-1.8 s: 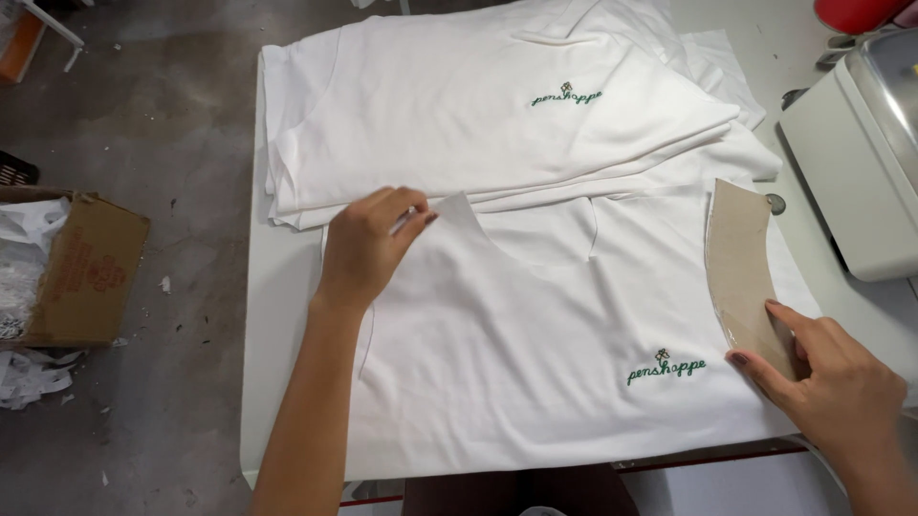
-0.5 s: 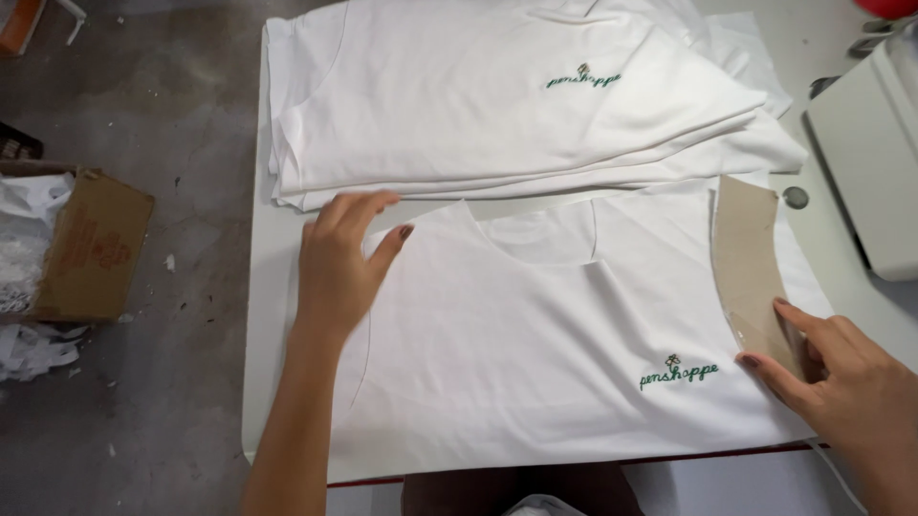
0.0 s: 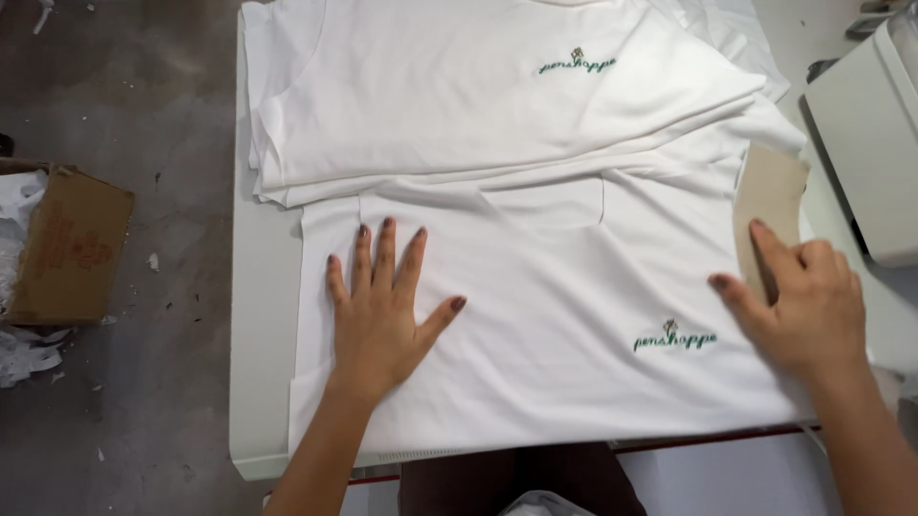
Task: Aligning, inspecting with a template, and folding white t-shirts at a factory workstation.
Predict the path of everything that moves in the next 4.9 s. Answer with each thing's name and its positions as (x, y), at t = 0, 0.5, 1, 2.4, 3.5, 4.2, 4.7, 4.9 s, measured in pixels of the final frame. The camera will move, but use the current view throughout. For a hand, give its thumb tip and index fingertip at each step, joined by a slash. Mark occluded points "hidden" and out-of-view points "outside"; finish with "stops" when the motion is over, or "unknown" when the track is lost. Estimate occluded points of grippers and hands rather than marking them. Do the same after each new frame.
white t-shirt panel with green logo: (545, 318) (571, 305) stops
curved white and brown pattern template: (765, 229) (780, 222) (793, 216) hidden (375, 349) (375, 346) (388, 346) (396, 344)
small white tailor's chalk: hidden hidden hidden hidden hidden hidden (454, 254) (435, 231)
left hand: (460, 298)/(421, 230) (286, 363)/(277, 337) (326, 421)/(305, 375) (251, 353)/(214, 287) (376, 339)/(364, 273) (379, 329)/(366, 264) (388, 332)/(397, 262) (392, 330)/(408, 255)

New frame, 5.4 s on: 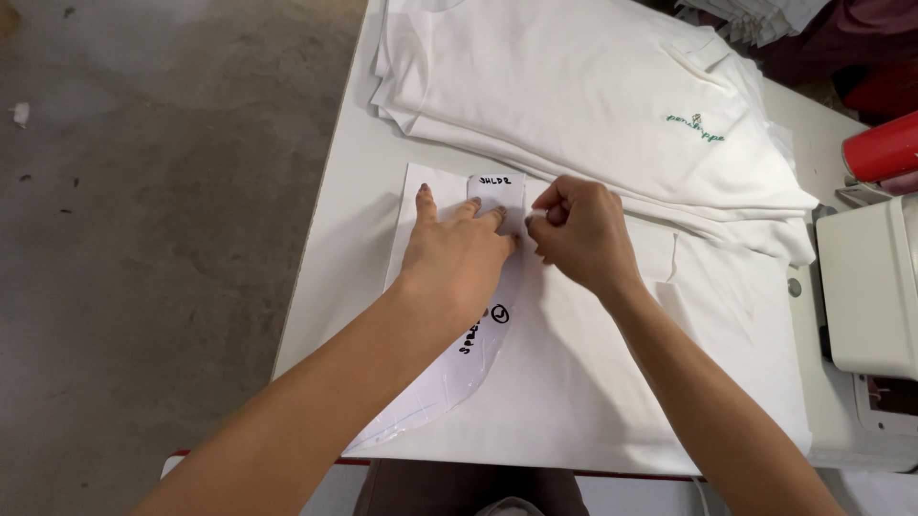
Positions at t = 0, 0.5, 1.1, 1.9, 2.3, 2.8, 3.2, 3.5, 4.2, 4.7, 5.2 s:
white t-shirt panel with green logo: (595, 337) (595, 337) (595, 337) (595, 337) (606, 311) (624, 310) stops
curved white and brown pattern template: (480, 327) (481, 331) (477, 325) (481, 321) (495, 301) (508, 286) (510, 283) (513, 286) (508, 284) (512, 277) (511, 275)
small white tailor's chalk: (535, 215) (562, 167) (589, 214) (628, 280) (753, 255) (516, 350) (523, 339) (526, 339) hidden hidden hidden
left hand: (470, 305)/(509, 241) (467, 306)/(511, 242) (449, 272)/(508, 243) (461, 293)/(517, 228) (492, 288)/(530, 209) (500, 279)/(532, 202) (430, 359)/(509, 247) (429, 368)/(506, 258) (435, 364)/(517, 260) (443, 339)/(520, 254) (445, 342)/(522, 250)
right hand: (539, 224)/(538, 217) (558, 174)/(563, 163) (535, 260)/(530, 262) (640, 294)/(635, 290) (763, 256)/(761, 251) (533, 354)/(527, 355) (537, 341)/(523, 342) (542, 339)/(529, 342) (479, 381)/(467, 371) (463, 370)/(443, 377) (412, 377)/(393, 398)

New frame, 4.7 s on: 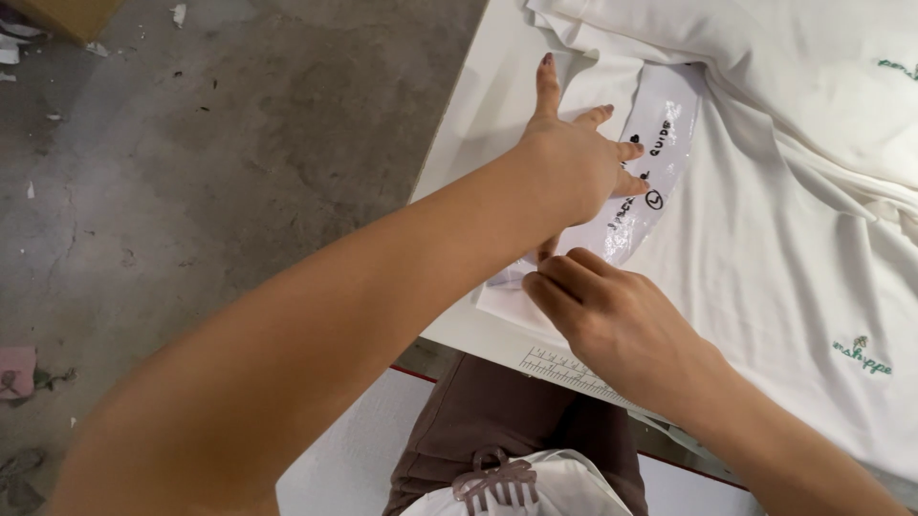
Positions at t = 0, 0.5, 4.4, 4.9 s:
white t-shirt panel with green logo: (753, 272) (753, 272) outside outside
curved white and brown pattern template: (634, 212) (641, 210) outside outside
left hand: (545, 262)/(646, 191) (547, 266)/(650, 187) outside outside
right hand: (565, 294)/(543, 296) (507, 292)/(488, 307) unknown

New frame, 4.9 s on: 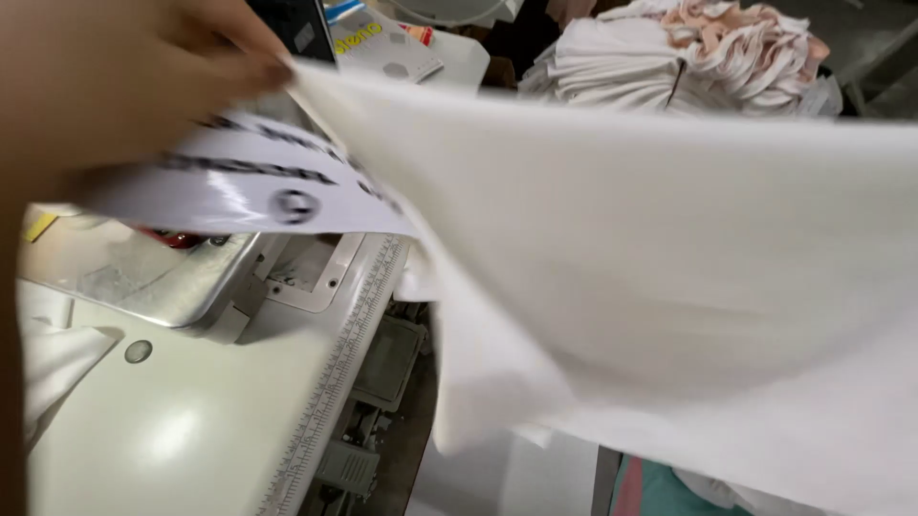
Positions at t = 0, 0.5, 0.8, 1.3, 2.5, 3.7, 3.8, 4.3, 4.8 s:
white t-shirt panel with green logo: (645, 272) (612, 157) (551, 233) (368, 299) (368, 299) hidden hidden hidden hidden
curved white and brown pattern template: (251, 183) (279, 151) (250, 260) outside (126, 450) outside stops
left hand: (307, 79)/(314, 86) (375, 146)/(392, 154) (365, 238)/(378, 234) outside outside unknown

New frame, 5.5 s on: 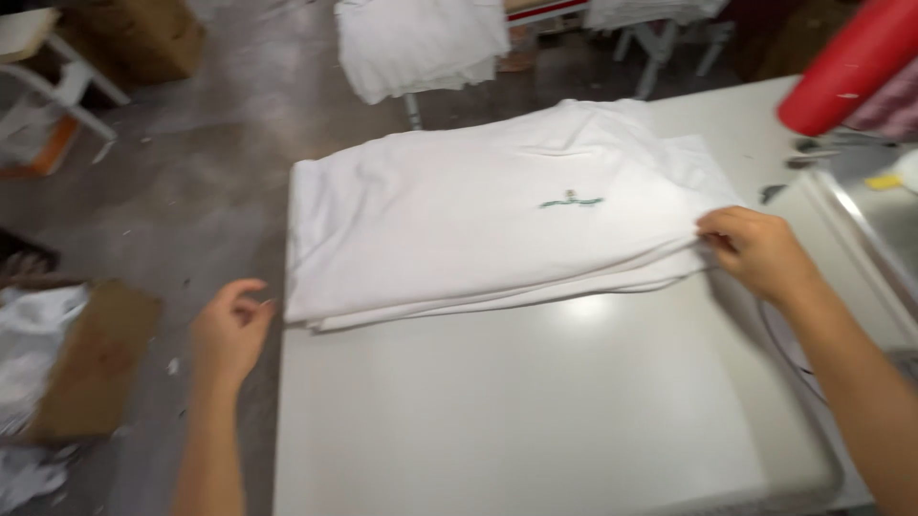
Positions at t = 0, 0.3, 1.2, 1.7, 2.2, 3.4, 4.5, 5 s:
white t-shirt panel with green logo: (495, 218) (498, 222) (498, 220) (491, 198) (483, 178) (482, 213) (489, 167) (467, 114)
left hand: (276, 303)/(269, 290) (328, 318)/(329, 291) (330, 319)/(340, 309) (271, 274)/(301, 268) (282, 242)/(291, 233) (319, 321)/(338, 303) (262, 231)/(315, 252) (255, 201)/(270, 188)
right hand: (717, 239)/(701, 228) (695, 239)/(676, 236) (708, 256)/(691, 252) (714, 203)/(684, 200) (690, 218)/(688, 218) (675, 237)/(670, 242) (730, 132)/(716, 143) (718, 122)/(682, 117)

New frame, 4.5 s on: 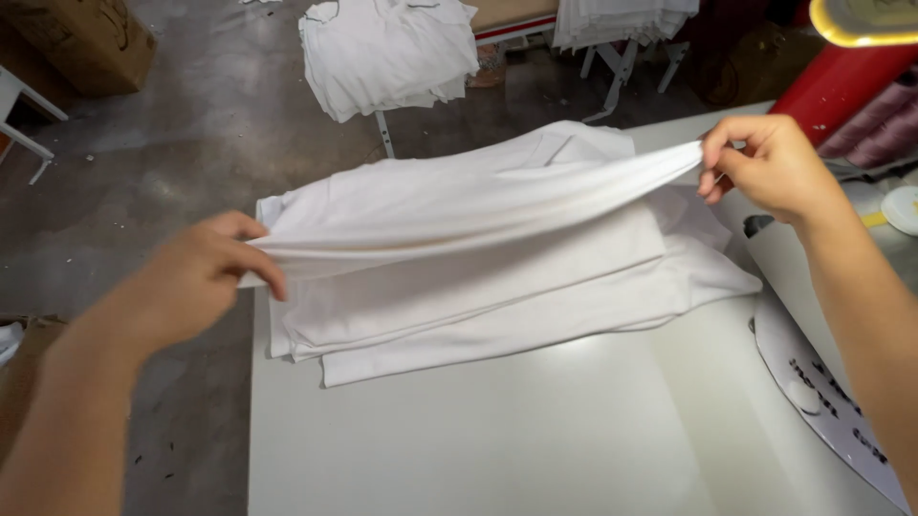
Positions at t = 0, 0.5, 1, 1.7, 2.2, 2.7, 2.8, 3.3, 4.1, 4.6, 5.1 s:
white t-shirt panel with green logo: (473, 198) (447, 140) (454, 239) (439, 234) (444, 232) (449, 232) (450, 232) (448, 235) (452, 231) (454, 228) (449, 223)
left hand: (221, 280)/(284, 298) (213, 243)/(230, 227) (315, 348)/(313, 353) (358, 332)/(348, 333) (332, 317)/(353, 314) (341, 326)/(351, 320) (342, 325)/(351, 319) (340, 325)/(352, 312) (341, 324)/(352, 316) (341, 323)/(351, 318) (346, 313)/(346, 314)
right hand: (716, 160)/(703, 172) (703, 150)/(667, 145) (650, 265)/(657, 261) (620, 202)/(632, 201) (675, 232)/(660, 228) (672, 240)/(659, 235) (656, 253)/(658, 237) (637, 214)/(632, 221) (713, 209)/(692, 200) (664, 209)/(645, 206) (623, 234)/(618, 230)

